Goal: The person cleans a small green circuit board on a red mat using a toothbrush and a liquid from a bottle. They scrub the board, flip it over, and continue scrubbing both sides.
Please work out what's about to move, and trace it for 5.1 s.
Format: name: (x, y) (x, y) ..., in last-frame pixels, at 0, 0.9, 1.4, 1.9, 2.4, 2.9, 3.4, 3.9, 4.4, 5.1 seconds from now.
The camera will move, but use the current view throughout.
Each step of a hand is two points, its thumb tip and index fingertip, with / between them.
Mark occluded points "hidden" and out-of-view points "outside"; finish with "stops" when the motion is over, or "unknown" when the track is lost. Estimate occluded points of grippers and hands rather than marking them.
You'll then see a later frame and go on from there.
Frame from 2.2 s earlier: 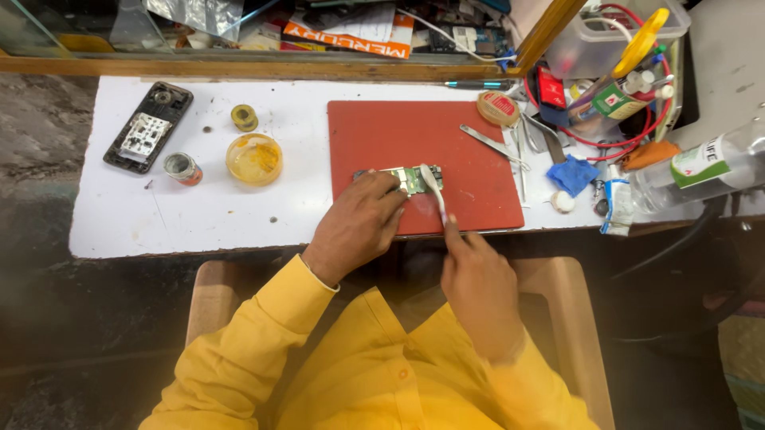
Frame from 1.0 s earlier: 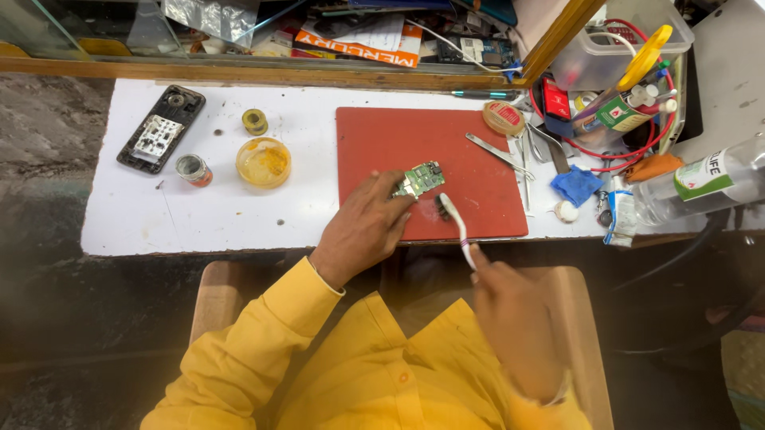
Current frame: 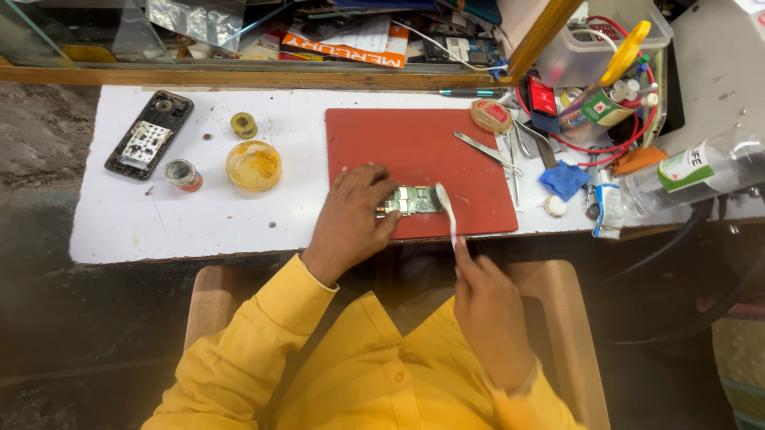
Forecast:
white and purple toothbrush: (454, 239) (444, 229) (443, 239) (445, 258) (445, 261) (433, 246) (438, 234) (434, 225) (439, 230) (445, 249)
right hand: (459, 270)/(456, 238) (453, 271)/(449, 236) (450, 279)/(445, 240) (453, 295)/(445, 255) (453, 301)/(447, 256) (443, 289)/(436, 249) (449, 277)/(445, 239) (444, 270)/(439, 232) (445, 277)/(444, 238) (451, 293)/(447, 252)

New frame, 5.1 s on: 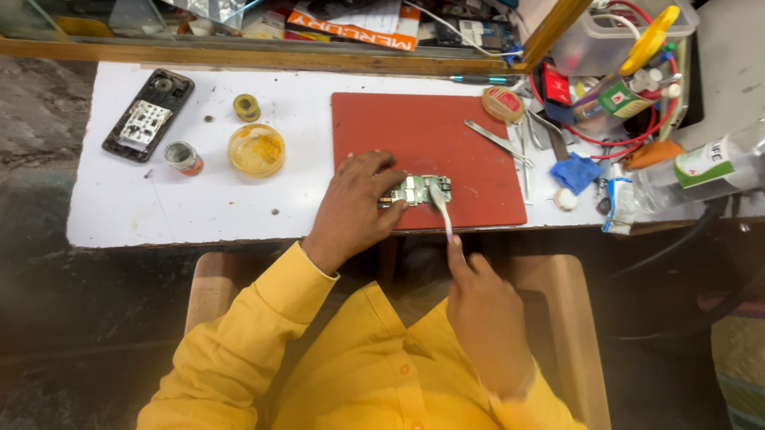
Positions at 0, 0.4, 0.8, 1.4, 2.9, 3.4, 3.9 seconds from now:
white and purple toothbrush: (451, 236) (447, 242) (451, 245) (446, 218) (441, 225) (444, 243) (445, 256)
right hand: (457, 281)/(453, 240) (454, 291)/(448, 248) (457, 284)/(452, 245) (455, 263)/(450, 226) (443, 272)/(444, 230) (454, 290)/(449, 247) (452, 294)/(447, 248)

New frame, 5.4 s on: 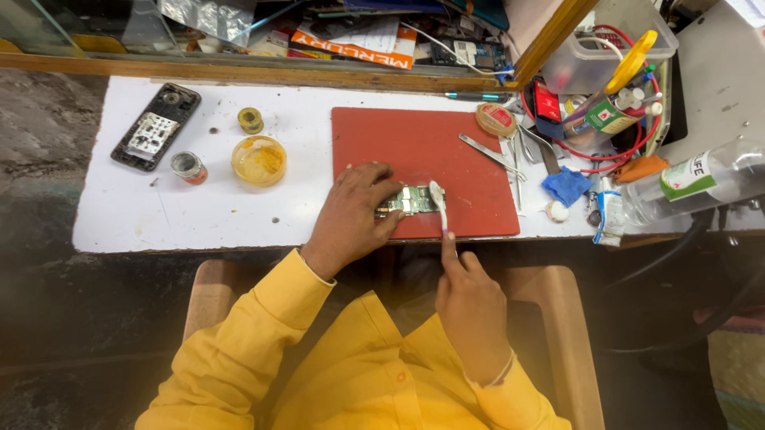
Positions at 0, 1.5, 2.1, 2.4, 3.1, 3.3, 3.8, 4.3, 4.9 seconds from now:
white and purple toothbrush: (445, 232) (429, 216) (440, 244) (437, 227) (456, 242) (432, 261) (498, 264) (487, 267) (528, 233)
right hand: (453, 274)/(453, 234) (436, 261)/(430, 221) (446, 289)/(446, 245) (446, 278)/(442, 239) (459, 285)/(453, 248) (442, 293)/(432, 253) (487, 299)/(502, 271) (477, 298)/(489, 271) (492, 245)/(499, 233)

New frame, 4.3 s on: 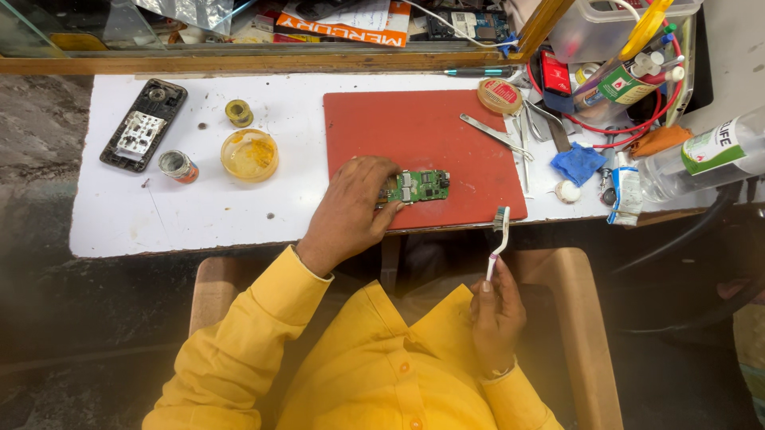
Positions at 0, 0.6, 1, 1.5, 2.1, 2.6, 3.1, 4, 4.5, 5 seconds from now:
white and purple toothbrush: (494, 257) (535, 221) (472, 140) (478, 149) (481, 150) (482, 147) (480, 145) (476, 144) (473, 144) (423, 164)
left hand: (398, 204)/(396, 172) (400, 204)/(400, 171) (399, 206)/(401, 171) (401, 205)/(405, 172) (405, 207)/(407, 175) (405, 205)/(408, 171) (408, 205)/(407, 172) (406, 198)/(402, 183) stops
right hand: (483, 288)/(496, 261) (497, 235)/(504, 221) (460, 178)/(457, 170) (459, 191)/(459, 181) (460, 190)/(460, 182) (461, 189)/(459, 179) (460, 185)/(458, 180) (458, 185)/(454, 179) (457, 186)/(454, 181) (445, 197)/(447, 189)

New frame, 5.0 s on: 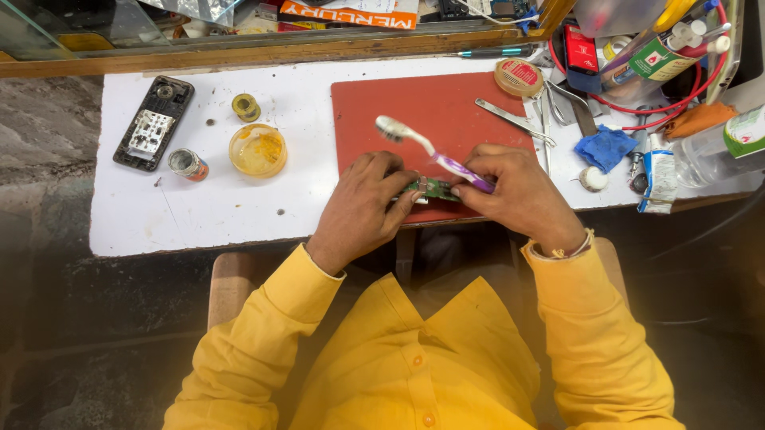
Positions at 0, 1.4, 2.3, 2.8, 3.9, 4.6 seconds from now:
white and purple toothbrush: (436, 155) (420, 179) (560, 131) (558, 130) (553, 131) (487, 123)
left hand: (418, 193)/(413, 180) (416, 195)/(411, 183) (413, 205)/(412, 173) (414, 204)/(412, 175) (421, 208)/(417, 174) (416, 208)/(416, 156)
right hand: (461, 191)/(464, 183) (455, 199)/(461, 189) (522, 171)/(522, 166) (519, 171)/(520, 165) (517, 171)/(518, 167) (466, 173)/(464, 166)

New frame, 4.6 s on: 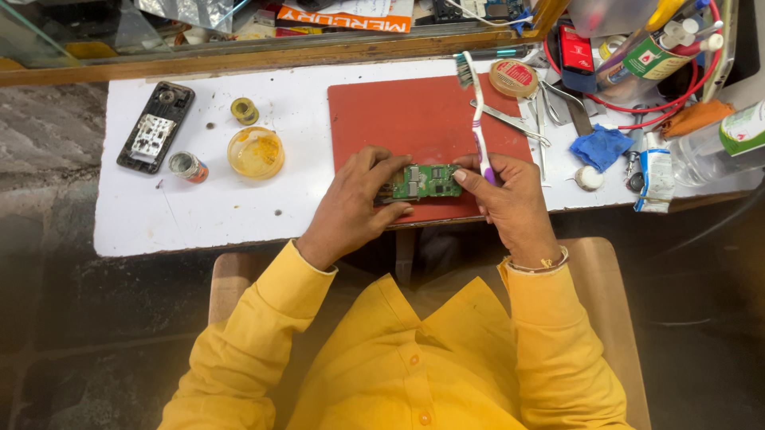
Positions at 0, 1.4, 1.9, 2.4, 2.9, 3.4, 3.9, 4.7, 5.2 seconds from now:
left hand: (408, 210)/(407, 159) (393, 195)/(395, 153) (400, 201)/(394, 164) (398, 198)/(393, 159) (396, 192)/(394, 161) (409, 210)/(414, 174) (424, 217)/(428, 184) (427, 217)/(428, 187) (421, 204)/(421, 169)
right hand: (457, 175)/(456, 167) (454, 167)/(455, 161) (455, 166)/(455, 162) (455, 169)/(459, 165) (456, 172)/(461, 166) (453, 171)/(458, 167) (454, 170)/(455, 166) (457, 164)/(456, 166) (472, 158)/(462, 161)

